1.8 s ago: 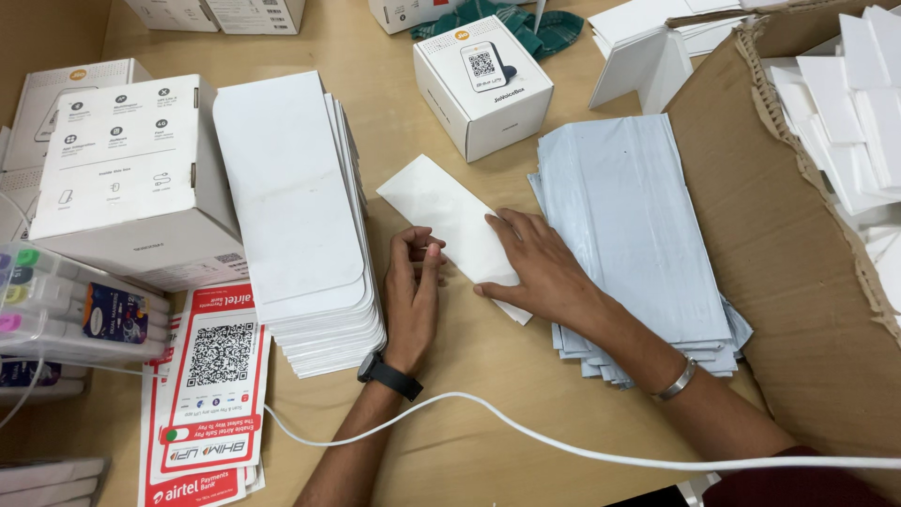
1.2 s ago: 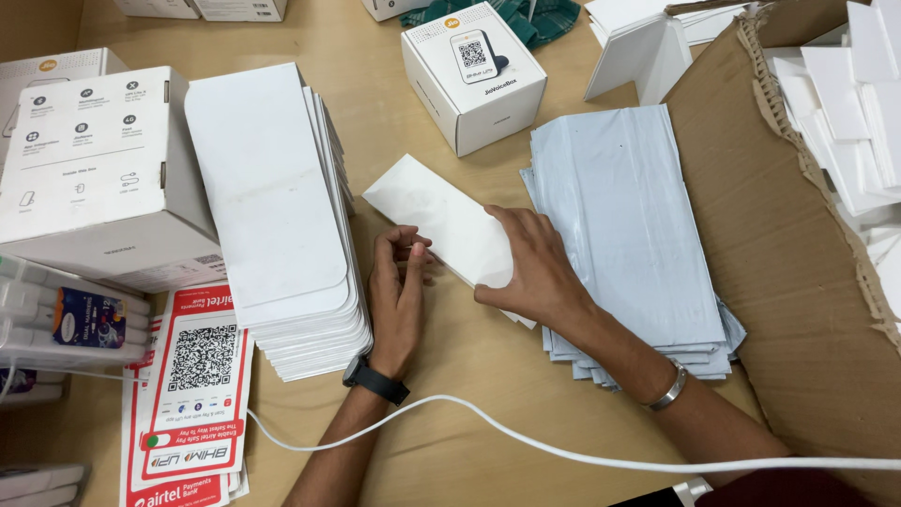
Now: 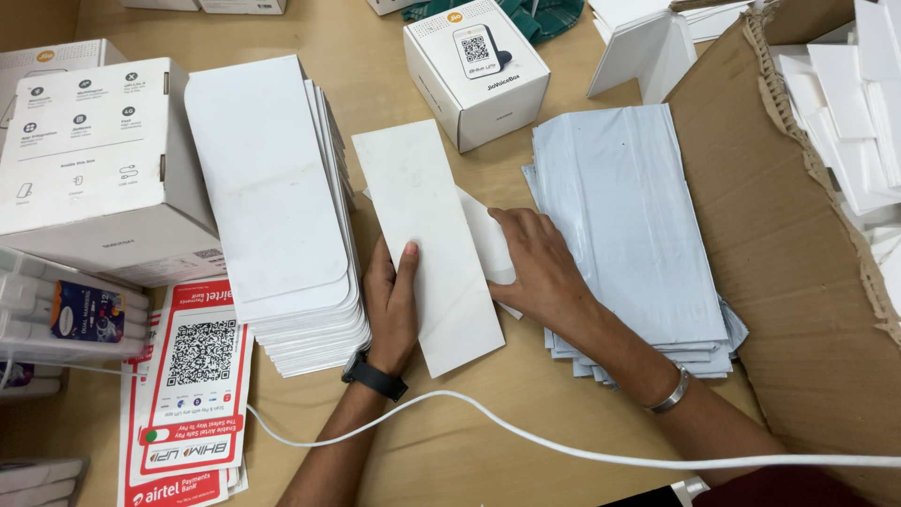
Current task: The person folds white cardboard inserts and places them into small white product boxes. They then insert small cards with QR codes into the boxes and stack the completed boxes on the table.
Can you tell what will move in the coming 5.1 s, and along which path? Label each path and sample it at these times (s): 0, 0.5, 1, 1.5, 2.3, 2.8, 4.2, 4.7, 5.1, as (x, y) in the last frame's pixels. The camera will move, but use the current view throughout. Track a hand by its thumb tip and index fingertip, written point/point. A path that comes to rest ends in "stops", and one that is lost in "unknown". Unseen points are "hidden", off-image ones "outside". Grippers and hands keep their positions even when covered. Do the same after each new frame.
white rectangular cardboard strip: (428, 248) (428, 247) (422, 246) (432, 262) (412, 191) (480, 197) (486, 188) (463, 164) (683, 63)
white rectangular cardboard strip: (486, 242) (480, 226) (462, 172) (432, 221) (415, 191) (481, 194) (487, 185) (464, 161) (682, 63)
left hand: (412, 243)/(415, 223) (412, 244)/(414, 222) (402, 240)/(404, 221) (413, 238)/(414, 244) (422, 255)/(388, 221) (438, 263)/(421, 227) (422, 249)/(426, 248) (431, 247)/(423, 231) (442, 243)/(431, 219)
right hand: (474, 286)/(495, 209) (479, 272)/(503, 202) (501, 231)/(507, 197) (470, 267)/(466, 245) (468, 282)/(458, 239) (477, 258)/(475, 236) (462, 277)/(470, 273) (465, 273)/(465, 277) (564, 163)/(545, 168)

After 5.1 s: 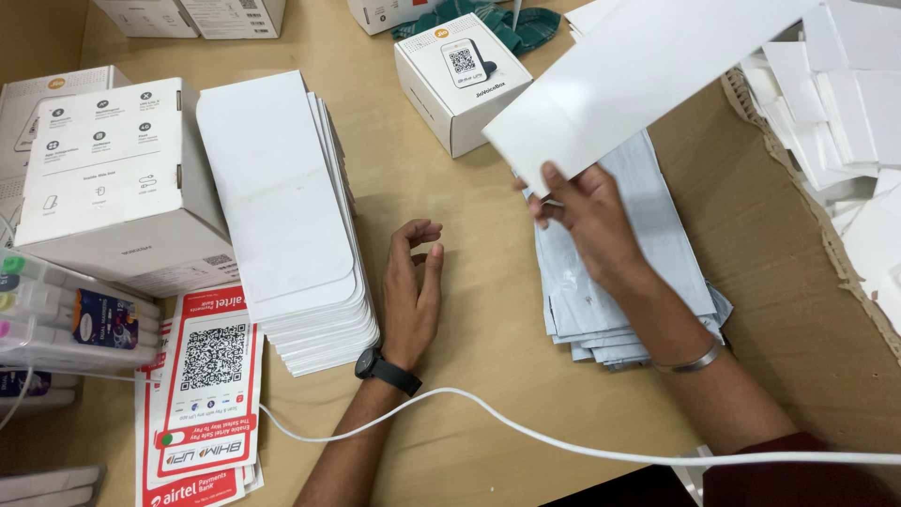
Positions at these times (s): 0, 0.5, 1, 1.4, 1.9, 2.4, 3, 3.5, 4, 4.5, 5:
white rectangular cardboard strip: (648, 70) (787, 62) stops
white rectangular cardboard strip: (648, 70) (831, 61) hidden hidden hidden hidden hidden hidden hidden hidden hidden
white JioVoiceBox box with QR picture: (462, 82) (462, 82) (460, 75) (457, 77) (431, 120) (443, 149) (272, 66) (37, 134) (25, 143) (22, 116) (28, 126)
left hand: (438, 244)/(427, 223) (441, 242)/(432, 222) (437, 242)/(430, 226) (437, 239)/(435, 230) (441, 237)/(438, 227) (441, 239)/(442, 234) stops
right hand: (549, 165)/(532, 172) (677, 82)/(674, 50) (466, 97)/(515, 31) (435, 121)/(488, 35) (476, 180)/(459, 73) (456, 200)/(466, 90) (334, 155)/outside (97, 216)/outside (188, 230)/(136, 1) (167, 194)/outside (204, 189)/(168, 21)

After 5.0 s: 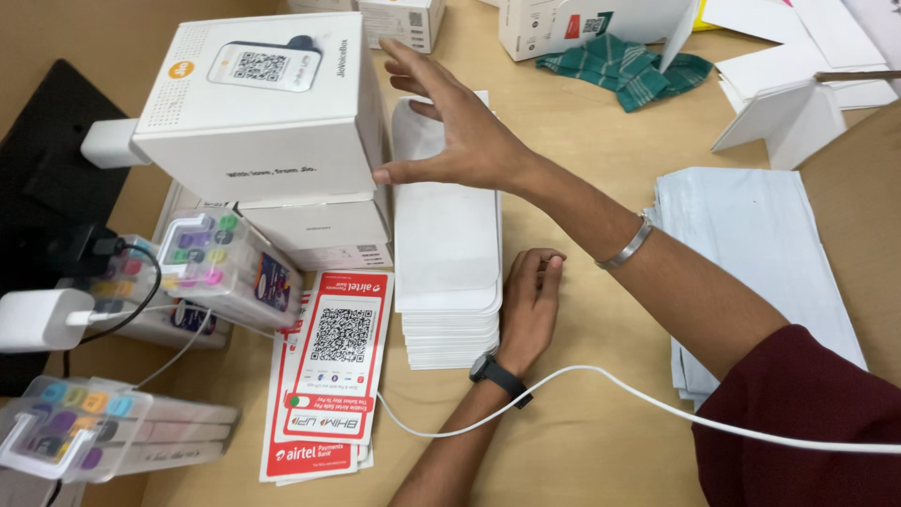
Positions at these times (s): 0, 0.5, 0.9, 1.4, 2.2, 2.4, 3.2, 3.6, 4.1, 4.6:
folded white QR stand card: hidden hidden hidden (771, 107) (722, 118) (610, 107) (593, 142) (604, 145) (677, 97) (646, 155)
folded white QR stand card: hidden hidden hidden (777, 107) (734, 116) (623, 105) (605, 149) stops
folded white QR stand card: hidden hidden hidden (775, 107) (730, 117) (616, 104) (593, 149) stops
bunch of folded white QR stand cards: (780, 121) (780, 121) (808, 110) (792, 106) (756, 113) (647, 104) (604, 186) stops
left hand: (555, 259)/(560, 259) (553, 256)/(557, 259) (555, 256)/(560, 258) (554, 256)/(560, 259) (548, 257)/(555, 259) (550, 258)/(556, 258) (548, 255)/(553, 257) (549, 257)/(553, 258) (549, 261)/(553, 262) (614, 312)/(614, 282)
right hand: (383, 182)/(390, 41) (697, 108)/(764, 64) (699, 125)/(725, 98) (706, 100)/(771, 97) (625, 139)/(637, 133) (583, 170)/(585, 164) (627, 167)/(621, 155) (642, 141)/(634, 152) (738, 81)/(706, 76) (728, 114)/(692, 113)

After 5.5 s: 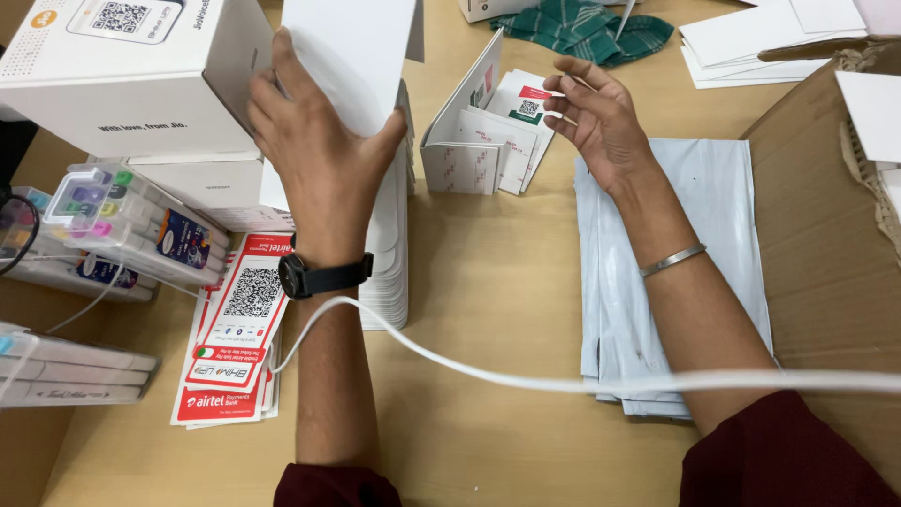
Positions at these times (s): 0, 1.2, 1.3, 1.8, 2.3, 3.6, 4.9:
folded white QR stand card: (349, 63) (346, 129) (347, 130) (341, 145) (341, 145) hidden hidden
folded white QR stand card: (515, 124) (516, 118) (517, 116) (587, 56) (541, 88) (326, 111) (305, 112)
folded white QR stand card: (522, 98) (522, 98) (522, 98) (522, 98) (522, 98) (522, 98) (562, 31)
left hand: (396, 111)/(276, 29) (396, 162)/(335, 120) (404, 157)/(341, 110) (473, 146)/(422, 37) (507, 173)/(494, 21) (395, 148)/(306, 116) (449, 145)/(372, 33)
right hand: (568, 81)/(559, 63) (533, 114)/(521, 139) (535, 111)/(523, 139) (679, 27)/(639, 29) (627, 67)/(596, 49) (547, 85)/(536, 83) (604, 54)/(573, 48)

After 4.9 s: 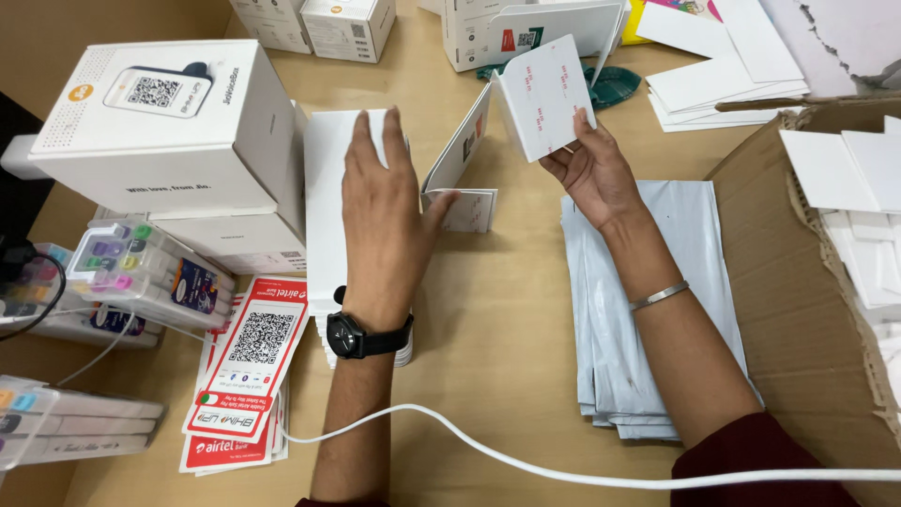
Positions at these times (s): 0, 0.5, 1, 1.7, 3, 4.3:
folded white QR stand card: (546, 96) (551, 161) (456, 183) (361, 164) (371, 213) (371, 213)
folded white QR stand card: (556, 28) (556, 28) (556, 28) (556, 28) (556, 28) (627, 100)
left hand: (451, 195)/(387, 108) (522, 221)/(490, 88) (446, 188)/(417, 163) (357, 238)/(300, 196) (572, 113)/(565, 81) (585, 116)/(586, 105)
right hand: (583, 112)/(556, 106) (623, 128)/(572, 126) (591, 128)/(508, 143) (402, 240)/(396, 221) (564, 113)/(564, 108) (649, 102)/(643, 57)

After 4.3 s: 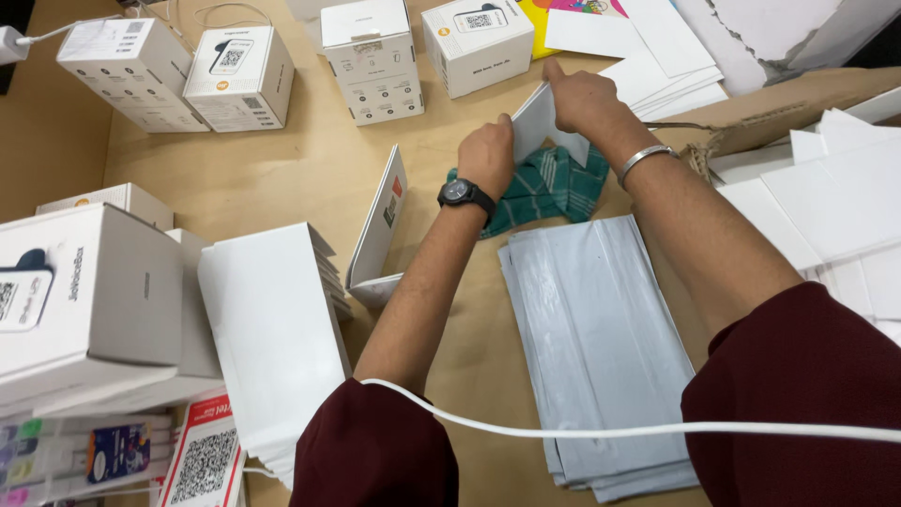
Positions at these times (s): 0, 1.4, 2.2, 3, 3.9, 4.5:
white product box with printed icons: (373, 59) hidden (406, 55) outside outside outside
folded white QR stand card: (542, 124) (494, 192) stops
left hand: (503, 144)/(501, 132) (370, 146)/(342, 139) (353, 120)/(311, 86) outside outside (419, 344)/(393, 301)

